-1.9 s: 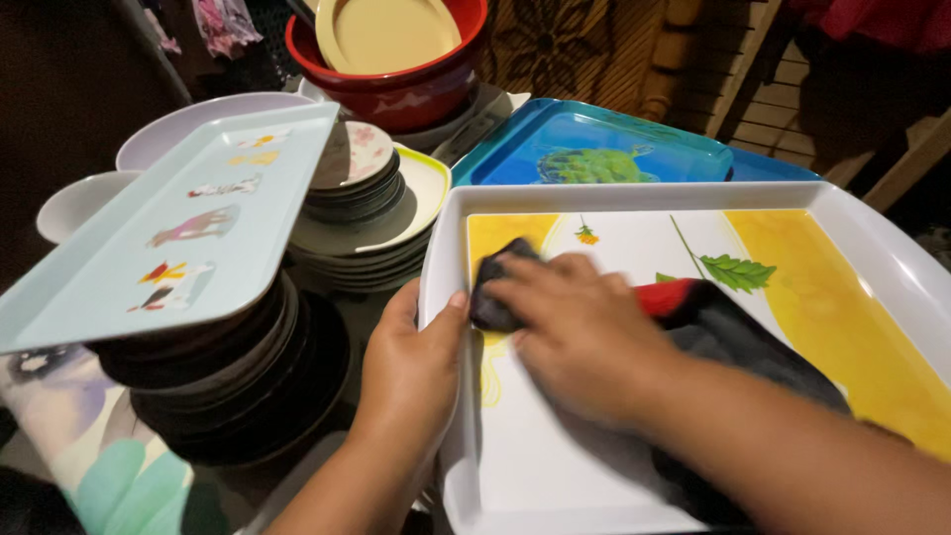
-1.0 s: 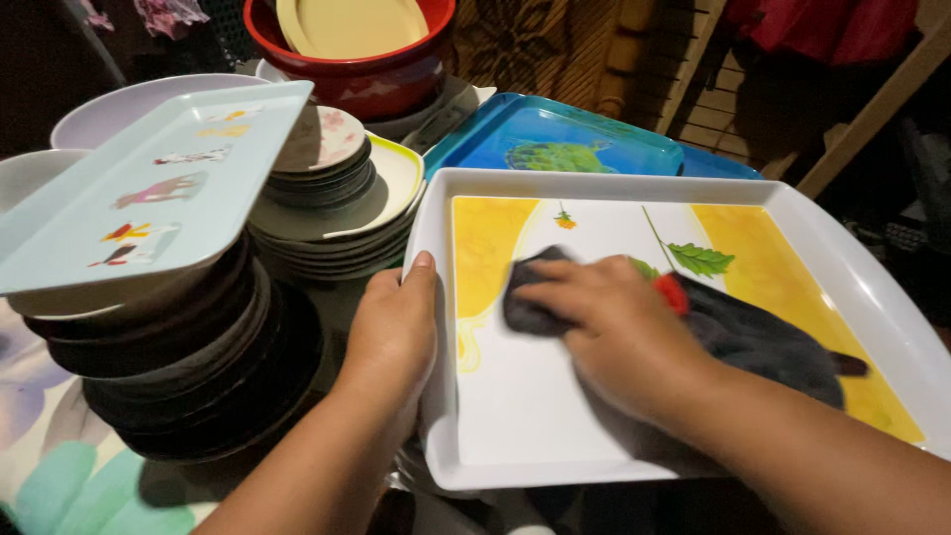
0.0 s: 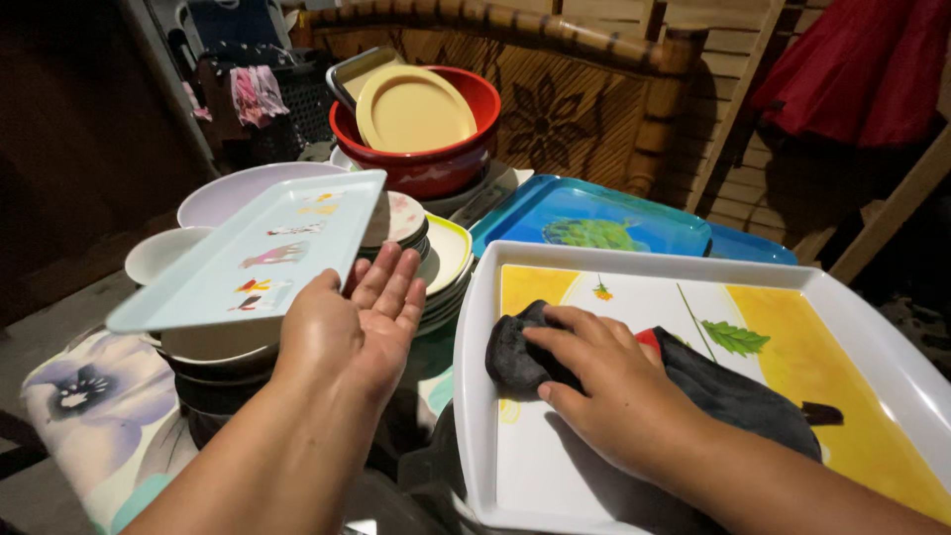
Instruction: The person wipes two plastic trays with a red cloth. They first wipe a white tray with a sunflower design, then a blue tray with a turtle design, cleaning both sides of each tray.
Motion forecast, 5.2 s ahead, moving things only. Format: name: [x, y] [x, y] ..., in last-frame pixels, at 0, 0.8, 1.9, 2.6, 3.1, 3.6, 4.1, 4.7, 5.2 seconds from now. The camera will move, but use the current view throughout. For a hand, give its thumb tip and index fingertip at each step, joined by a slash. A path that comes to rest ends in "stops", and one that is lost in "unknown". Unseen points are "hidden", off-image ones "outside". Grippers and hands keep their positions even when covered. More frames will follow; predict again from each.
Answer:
white sunflower tray: [698, 386] [698, 386] [691, 393] [703, 391] [689, 380] [706, 376] [677, 383] [680, 391] [684, 395]
red and dark gray cloth: [669, 372] [648, 392] [682, 393] [844, 404] [753, 403] [761, 434] [862, 441] [726, 434] [706, 377]
left hand: [330, 279]/[364, 265] [160, 339]/[210, 340] [467, 369]/[445, 386] [502, 374]/[496, 389] [512, 373]/[487, 390] [513, 372]/[491, 381] [493, 366]/[495, 396] [474, 360]/[433, 324] [491, 356]/[454, 346]
right hand: [546, 395]/[528, 328] [460, 370]/[444, 317] [555, 426]/[538, 363] [725, 368]/[725, 332] [702, 323]/[685, 287] [691, 426]/[680, 378] [804, 365]/[814, 339] [672, 389]/[713, 336] [677, 346]/[650, 300]

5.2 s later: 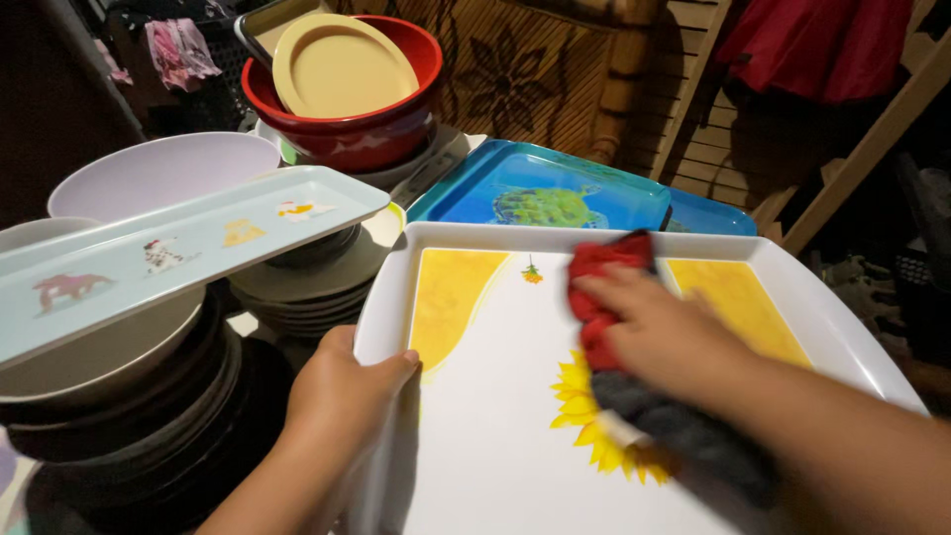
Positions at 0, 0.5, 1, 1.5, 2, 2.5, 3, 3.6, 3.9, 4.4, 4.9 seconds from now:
white sunflower tray: [617, 394] [605, 389] [596, 375] [620, 343] [706, 301] [657, 155] [679, 244] [728, 254] [669, 244] [677, 251] [742, 275]
red and dark gray cloth: [646, 364] [685, 394] [736, 397] [939, 421] outside [788, 471] outside [845, 527] [816, 483] [660, 399] [666, 352]
left hand: [410, 354]/[371, 342] [411, 351]/[373, 338] [409, 349]/[374, 344] [423, 306]/[391, 310] [446, 166]/[461, 225] [758, 401]/[767, 390] [620, 375]/[635, 284] [643, 345]/[656, 326] [587, 324]/[618, 308] [555, 273]/[597, 290] [574, 259]/[632, 287]
right hand: [617, 332]/[591, 281] [622, 335]/[631, 283] [721, 386]/[687, 339] outside outside [893, 394]/[836, 380] outside [871, 492]/[795, 436] [868, 459]/[762, 409] [709, 472]/[627, 393] [690, 450]/[618, 393]

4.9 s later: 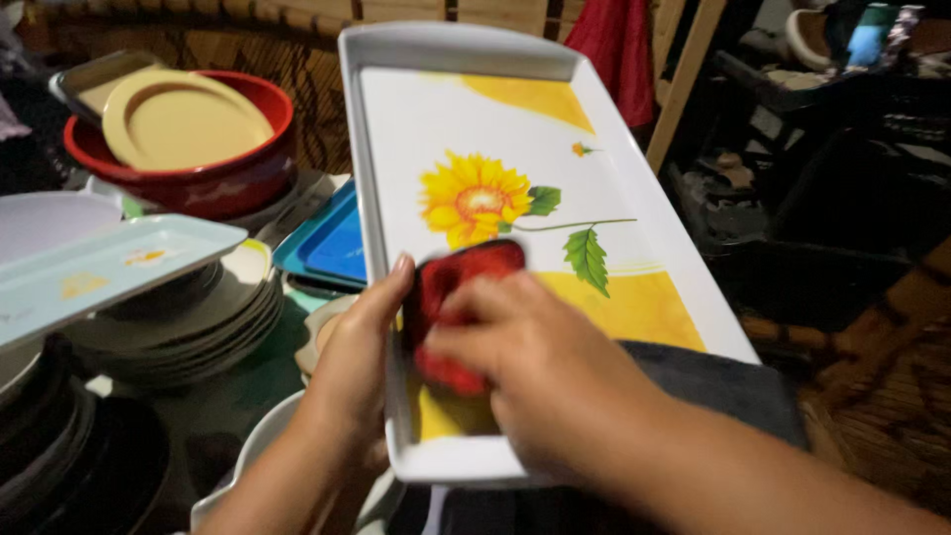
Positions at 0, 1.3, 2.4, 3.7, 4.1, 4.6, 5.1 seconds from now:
white sunflower tray: [520, 253] [469, 221] [492, 235] [479, 263] [511, 292] [540, 292] [559, 309]
red and dark gray cloth: [490, 320] [681, 331] [582, 343] [751, 375] [581, 269] [655, 307] [675, 317]
left hand: [404, 257]/[456, 275] [380, 235]/[425, 256] [434, 223]/[475, 228] [294, 251]/[356, 246] [342, 251]/[419, 246] [391, 240]/[468, 258] [409, 255]/[477, 267]
right hand: [518, 388]/[461, 357] [676, 325]/[632, 290] [594, 344]/[563, 321] [776, 252]/[768, 282] [522, 337]/[531, 247] [575, 213]/[577, 156] [610, 202]/[620, 151]

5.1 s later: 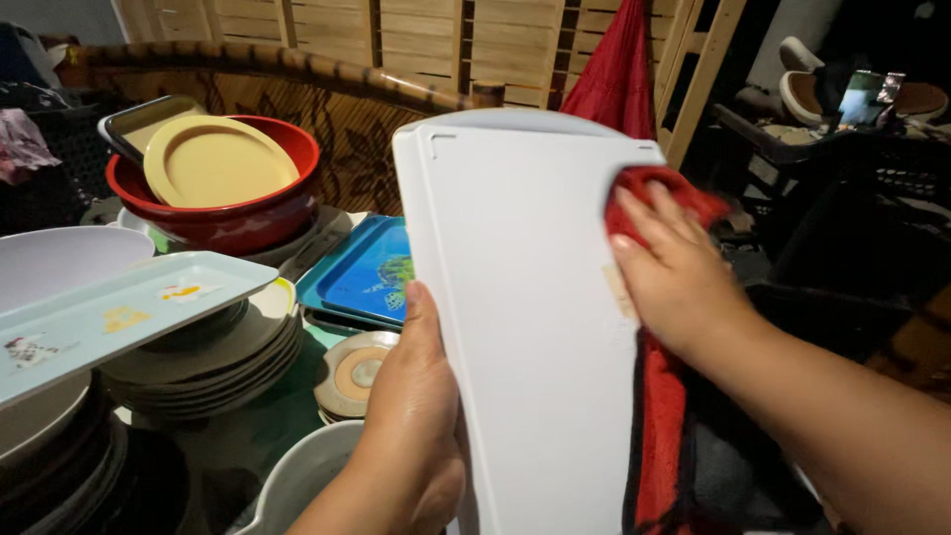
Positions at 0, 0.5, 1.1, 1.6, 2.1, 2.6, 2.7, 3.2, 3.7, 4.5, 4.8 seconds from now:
white sunflower tray: [565, 342] [533, 353] [510, 401] [471, 413] [524, 381] [537, 401] [553, 392] [538, 386] [497, 323] [484, 301] [494, 281]
red and dark gray cloth: [676, 349] [667, 381] [639, 389] [603, 394] [364, 384] [419, 358] [400, 390] [532, 386] [598, 403] [574, 434] [454, 394]
left hand: [418, 289]/[482, 299] [370, 340]/[435, 338] [248, 319]/[320, 343] [209, 381]/[281, 381] [266, 307]/[338, 301] [323, 312]/[389, 317] [323, 309]/[384, 314] [335, 300]/[402, 312] [244, 301]/[327, 310] [207, 285]/[298, 287] [251, 303]/[335, 302]
right hand: [612, 237]/[620, 188] [633, 238]/[631, 229] [589, 253]/[578, 271] [540, 270]/[542, 266] [366, 472]/[313, 385] [400, 392]/[388, 333] [385, 425]/[362, 359] [464, 285]/[445, 236] [566, 336]/[554, 252] [566, 326]/[528, 328] [403, 248]/[358, 215]

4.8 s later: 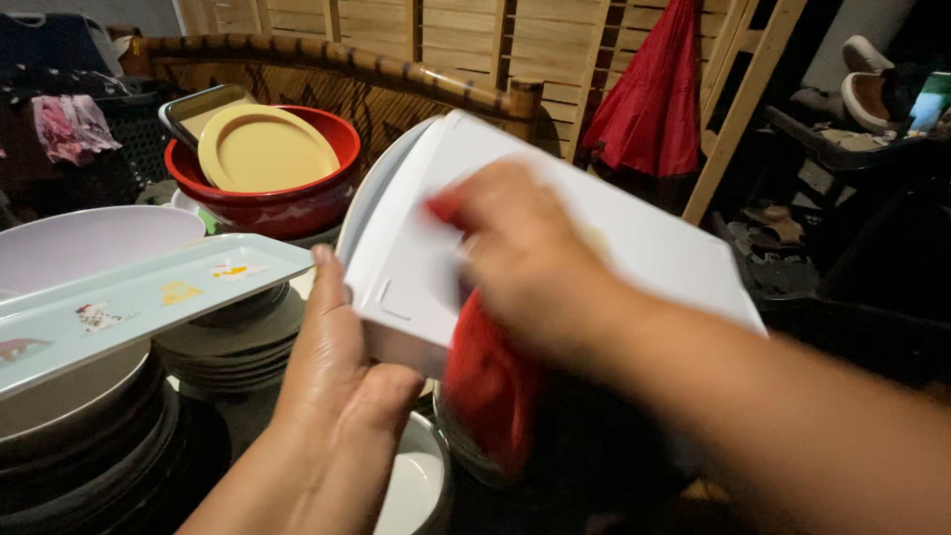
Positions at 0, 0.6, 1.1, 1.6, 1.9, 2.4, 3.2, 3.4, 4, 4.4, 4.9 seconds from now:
white sunflower tray: [542, 267] [507, 264] [511, 272] [534, 295] [583, 300] [561, 295] [633, 380] [676, 396] [689, 412] [695, 447] [716, 480]
red and dark gray cloth: [505, 364] [649, 348] [564, 370] [513, 294] [422, 281] [577, 253] [636, 340] [672, 354] [695, 354] [642, 371] [679, 381]
left hand: [318, 268]/[390, 276] [286, 256]/[368, 271] [294, 233]/[366, 243] [324, 267]/[404, 268] [329, 261]/[410, 252] [339, 268]/[407, 274] [412, 293]/[470, 306] [449, 305]/[501, 327] [521, 288]/[504, 328] [555, 243]/[526, 310] [574, 256]/[564, 319]
right hand: [468, 223]/[429, 189] [623, 216]/[606, 185] [579, 392]/[547, 379] [468, 273]/[494, 186] [495, 362]/[458, 295] [572, 323]/[563, 269] [635, 236]/[675, 168] [676, 255]/[685, 214] [731, 198]/[705, 231] [655, 232]/[628, 258] [691, 261]/[668, 252]

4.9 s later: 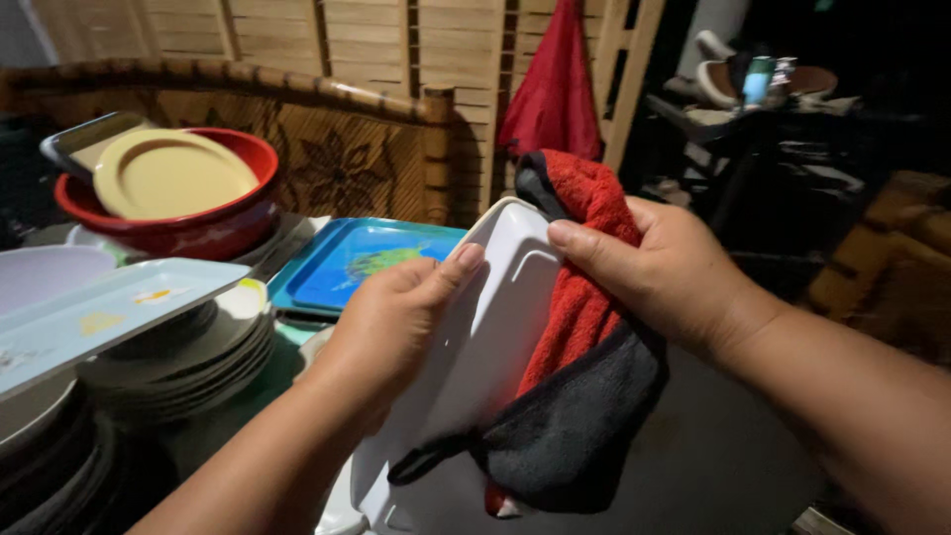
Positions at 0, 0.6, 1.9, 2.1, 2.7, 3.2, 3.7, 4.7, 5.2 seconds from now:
white sunflower tray: [609, 416] [610, 470] [615, 464] [584, 454] [600, 448] [589, 434] [518, 412] [451, 404] [433, 419]
red and dark gray cloth: [572, 342] [546, 406] [530, 413] [492, 426] [521, 388] [524, 377] [617, 393] [592, 409] [627, 373]
left hand: [469, 250]/[473, 306] [419, 311]/[427, 365] [433, 327]/[426, 399] [399, 307]/[417, 350] [449, 326]/[445, 387] [416, 326]/[421, 395] [255, 319]/[311, 371] [150, 425]/[238, 430] [131, 448]/[203, 451]
right hand: [562, 239]/[550, 235] [538, 312]/[514, 274] [547, 298]/[551, 251] [511, 359]/[463, 287] [547, 371]/[488, 303] [532, 348]/[495, 272] [620, 285]/[610, 217] [564, 311]/[545, 255] [615, 237]/[609, 216]

